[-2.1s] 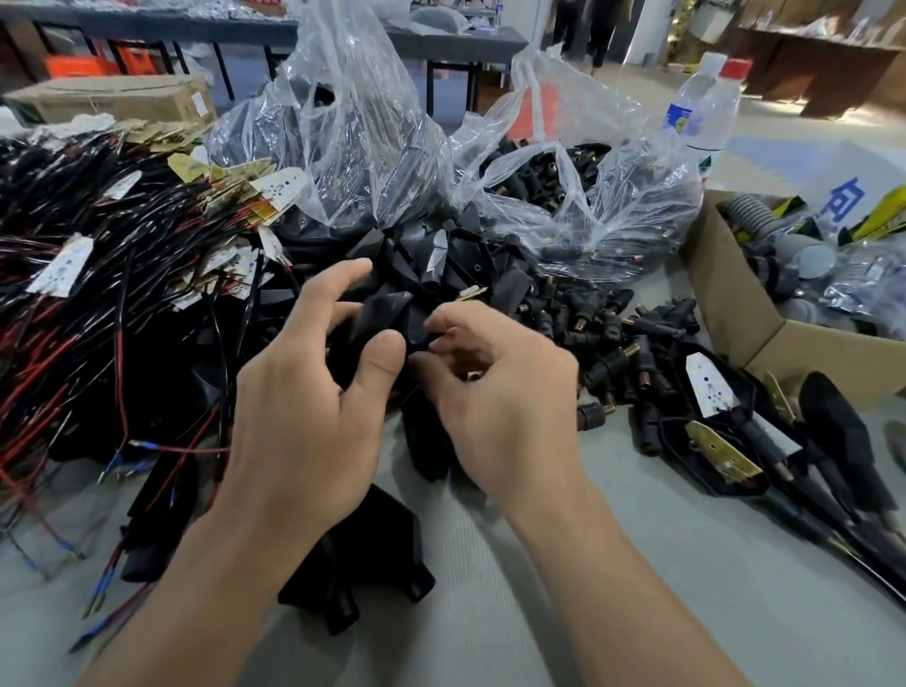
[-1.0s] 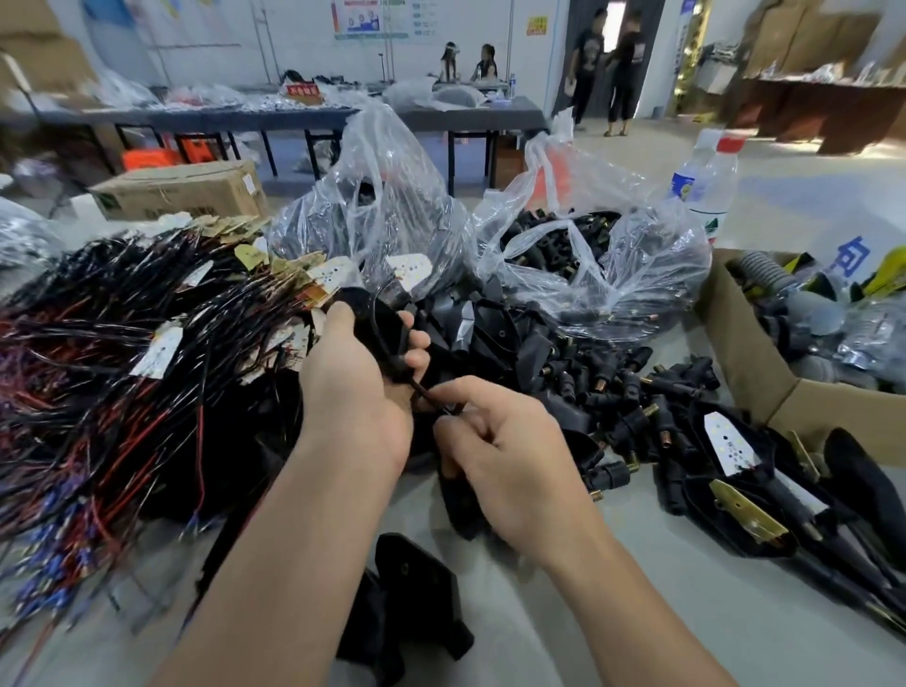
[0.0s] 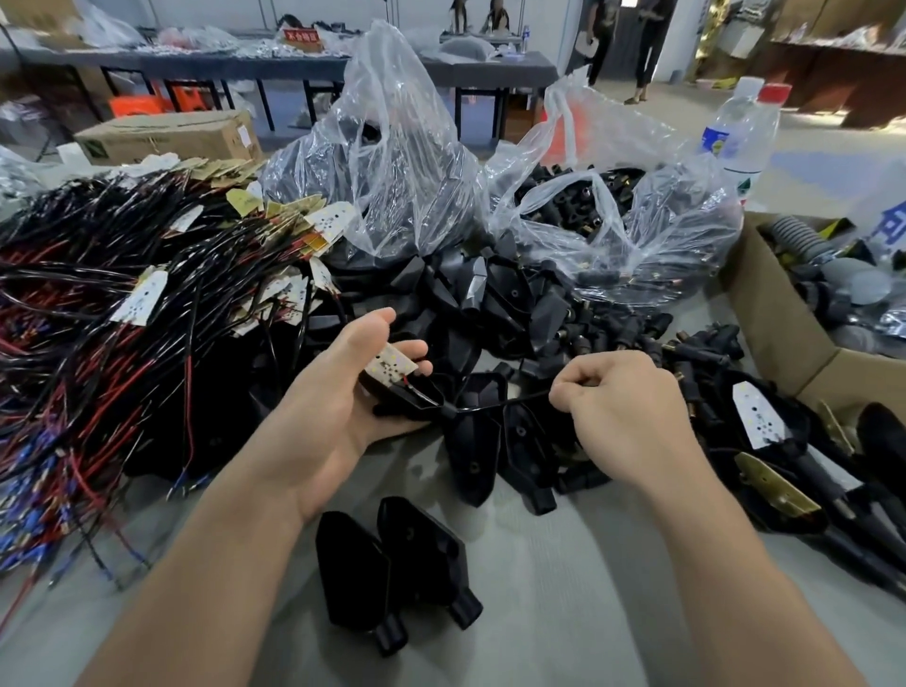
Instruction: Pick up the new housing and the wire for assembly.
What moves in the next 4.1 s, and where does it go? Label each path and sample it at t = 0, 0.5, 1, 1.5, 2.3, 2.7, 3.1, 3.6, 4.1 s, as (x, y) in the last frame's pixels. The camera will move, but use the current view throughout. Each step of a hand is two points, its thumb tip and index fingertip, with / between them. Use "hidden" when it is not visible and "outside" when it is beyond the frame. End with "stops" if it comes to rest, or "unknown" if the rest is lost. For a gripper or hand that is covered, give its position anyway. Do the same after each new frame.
black plastic lamp housing: (401, 395) (367, 381) (384, 392) (397, 398) (373, 373) (307, 379) (444, 417) (579, 559) (559, 656)
black cable with white LED board: (495, 405) (501, 413) (451, 410) (619, 490) (394, 395) (474, 378) (558, 389) (517, 395) (547, 532)
left hand: (379, 320)/(398, 313) (350, 317)/(376, 317) (379, 352)/(402, 346) (365, 312)/(423, 374) (401, 364)/(405, 329) (300, 339)/(277, 322) (432, 392)/(461, 369) (458, 371)/(479, 371) (467, 385)/(479, 369)
right hand: (562, 390)/(544, 395) (577, 386)/(604, 410) (506, 381)/(501, 343) (409, 413)/(410, 397) (449, 377)/(459, 379) (428, 377)/(420, 415) (588, 330)/(571, 317) (520, 398)/(506, 416) (509, 482)/(503, 506)

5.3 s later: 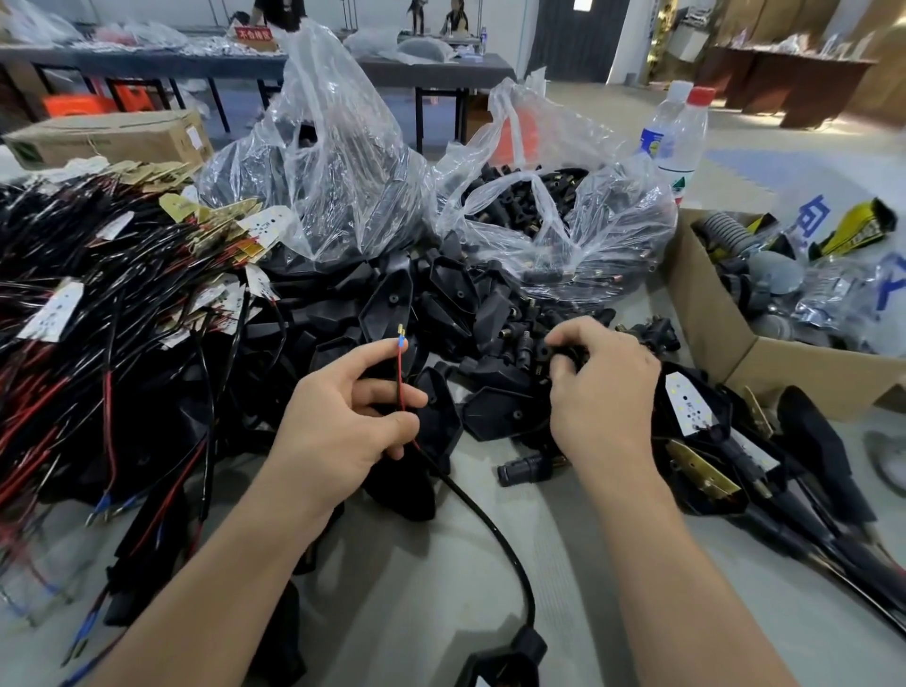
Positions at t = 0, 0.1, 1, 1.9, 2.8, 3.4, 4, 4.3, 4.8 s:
black plastic lamp housing: (503, 669) (505, 666) (510, 661) (524, 674) hidden hidden hidden hidden hidden
black cable with white LED board: (490, 527) (488, 525) (466, 552) (453, 552) (468, 553) (474, 552) stops
black connector with brass thread: (563, 354) (558, 338) (480, 369) (469, 383) (462, 386) (472, 382) stops
left hand: (411, 420)/(408, 345) (404, 391)/(409, 351) (420, 387)/(430, 384) (431, 395)/(429, 393) (406, 375)/(426, 368) (423, 399)/(436, 388) (424, 396)/(437, 389) (420, 400)/(437, 389) (427, 401)/(436, 406)
right hand: (562, 356)/(542, 343) (549, 340)/(538, 324) (470, 384)/(467, 355) (459, 403)/(463, 375) (467, 404)/(458, 392) (478, 404)/(468, 391) (481, 399)/(470, 395) (482, 399)/(465, 400) (481, 389)/(471, 394)

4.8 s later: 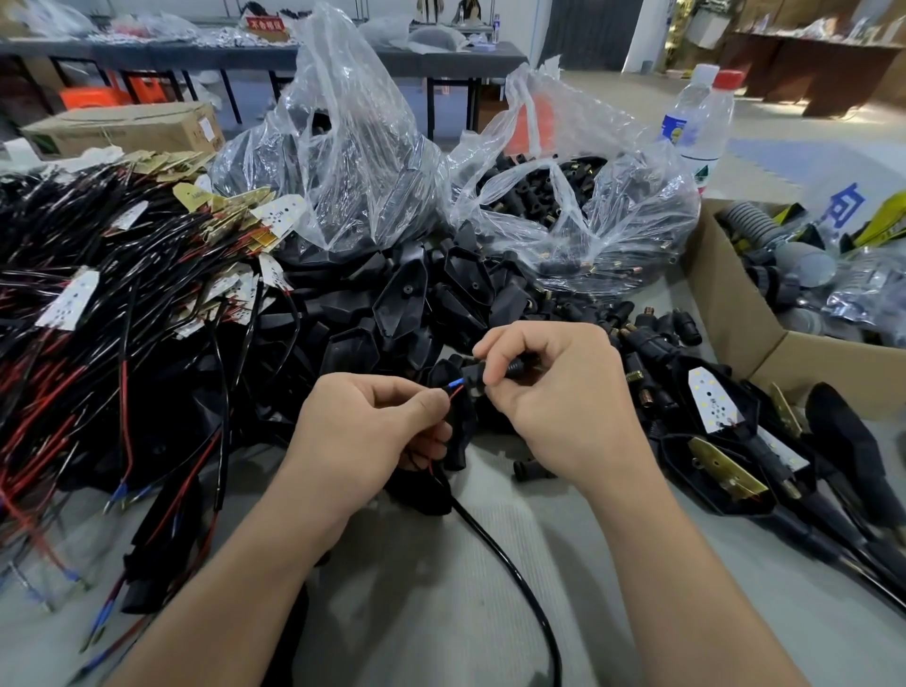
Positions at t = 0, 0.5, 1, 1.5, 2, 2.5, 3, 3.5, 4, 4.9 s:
black plastic lamp housing: hidden hidden hidden hidden hidden (541, 686) (539, 679) (537, 672) (536, 666) (526, 655)
black cable with white LED board: (495, 550) (498, 553) (507, 551) (512, 536) (509, 538) (501, 543) (522, 518) (519, 525) (501, 535) (506, 515)
black connector with brass thread: (495, 373) (492, 380) (494, 388) (488, 352) (480, 354) (470, 361) (472, 353) (465, 353) (475, 355) (484, 347)
right hand: (499, 383)/(489, 388) (497, 392)/(481, 402) (496, 401)/(478, 417) (475, 365)/(480, 330) (468, 366)/(468, 338) (455, 376)/(456, 345) (456, 369)/(456, 335) (449, 368)/(446, 338) (457, 372)/(460, 346) (469, 350)/(470, 336)

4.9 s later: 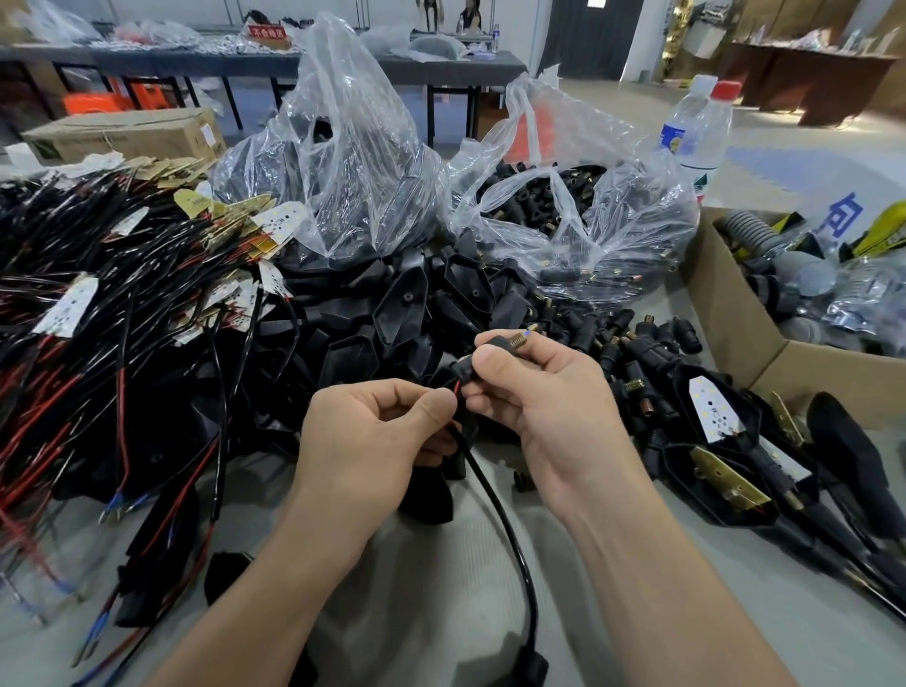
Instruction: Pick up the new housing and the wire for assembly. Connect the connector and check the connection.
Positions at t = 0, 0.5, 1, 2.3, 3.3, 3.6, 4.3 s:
black plastic lamp housing: (527, 671) (529, 676) (525, 678) outside (366, 589) (399, 419) (381, 412)
black cable with white LED board: (507, 527) (516, 533) (498, 531) (575, 413) (383, 552) (454, 368) (438, 398)
black connector with brass thread: (484, 356) (459, 374) (462, 383) (532, 460) (452, 404) (511, 357) (484, 392)
left hand: (450, 393)/(455, 403) (463, 413)/(461, 419) (457, 403)/(457, 388) (531, 481)/(543, 490) (452, 420)/(448, 349) (447, 455)/(445, 369) (410, 449)/(423, 392)
right hand: (469, 358)/(471, 345) (441, 388)/(443, 380) (506, 328)/(478, 348) (649, 331)/(633, 331) (461, 395)/(444, 395) (523, 354)/(503, 347) (502, 398)/(471, 384)

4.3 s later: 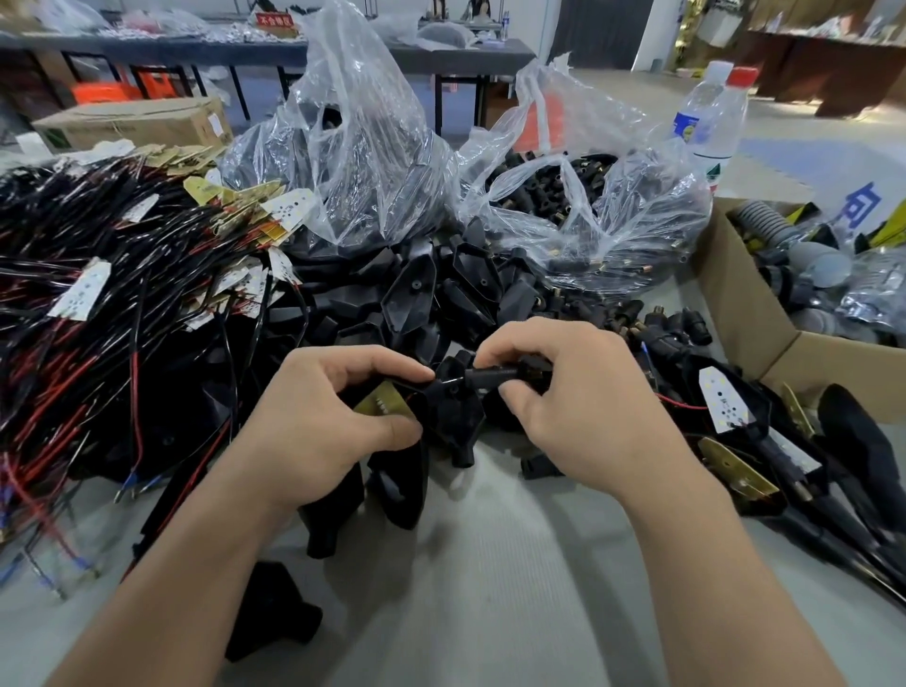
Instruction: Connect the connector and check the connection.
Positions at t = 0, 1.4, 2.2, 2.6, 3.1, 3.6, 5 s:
black plastic lamp housing: (389, 397) (396, 448) (392, 434) (395, 437) (404, 455) (398, 439) (424, 379)
black cable with white LED board: (446, 384) (374, 458) (372, 451) (381, 451) (381, 463) (381, 448) (415, 382)
black connector with brass thread: (491, 378) (474, 407) (470, 407) (474, 406) (474, 417) (473, 395) (496, 363)
left hand: (417, 434)/(431, 377) (433, 434)/(443, 407) (430, 429)/(437, 395) (439, 433)/(440, 396) (444, 443)/(449, 406) (439, 420)/(444, 389) (419, 413)/(412, 370)
right hand: (510, 385)/(478, 371) (500, 402)/(474, 389) (488, 387)/(470, 397) (489, 381)/(470, 404) (478, 388)/(464, 417) (485, 406)/(455, 386) (504, 374)/(485, 349)

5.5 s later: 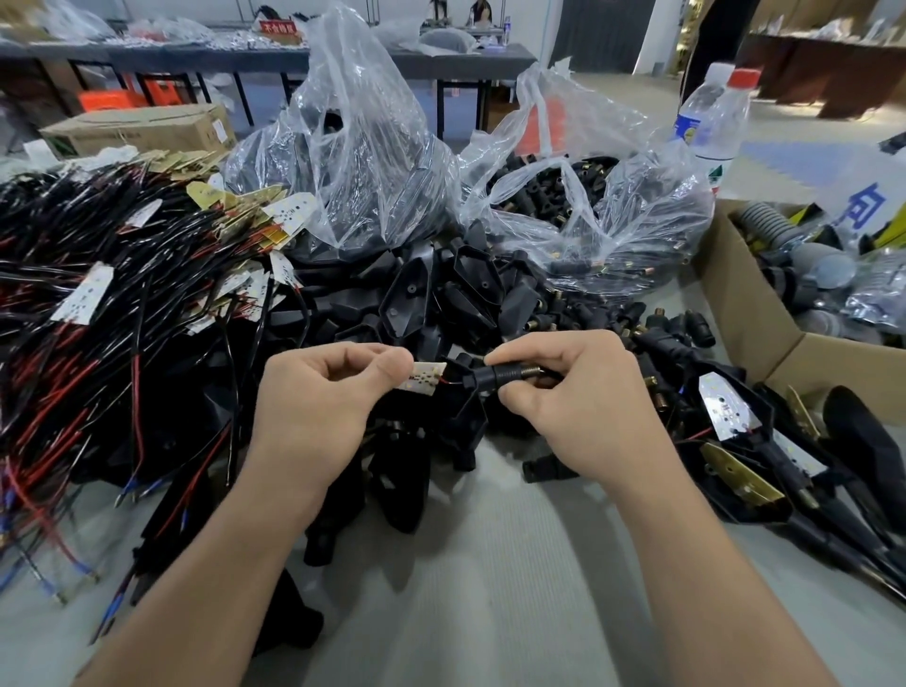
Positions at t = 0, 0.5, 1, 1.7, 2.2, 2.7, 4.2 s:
black plastic lamp housing: (428, 380) (432, 362) (421, 376) (424, 380) (412, 371) (402, 362) (725, 423)
black cable with white LED board: (422, 377) (418, 363) (409, 372) (417, 381) (407, 372) (529, 352) outside
black connector with brass thread: (501, 375) (492, 362) (499, 357) (495, 366) (477, 368) (468, 353) (805, 470)
left hand: (407, 356)/(405, 363) (399, 338)/(395, 351) (388, 341)/(415, 357) (400, 362)/(429, 360) (393, 346)/(416, 344) (379, 376)/(407, 337) (634, 402)/(650, 302)
right hand: (507, 387)/(484, 362) (497, 374)/(489, 352) (500, 378)/(491, 347) (520, 366)/(512, 370) (502, 366)/(492, 358) (499, 371)/(479, 343) outside

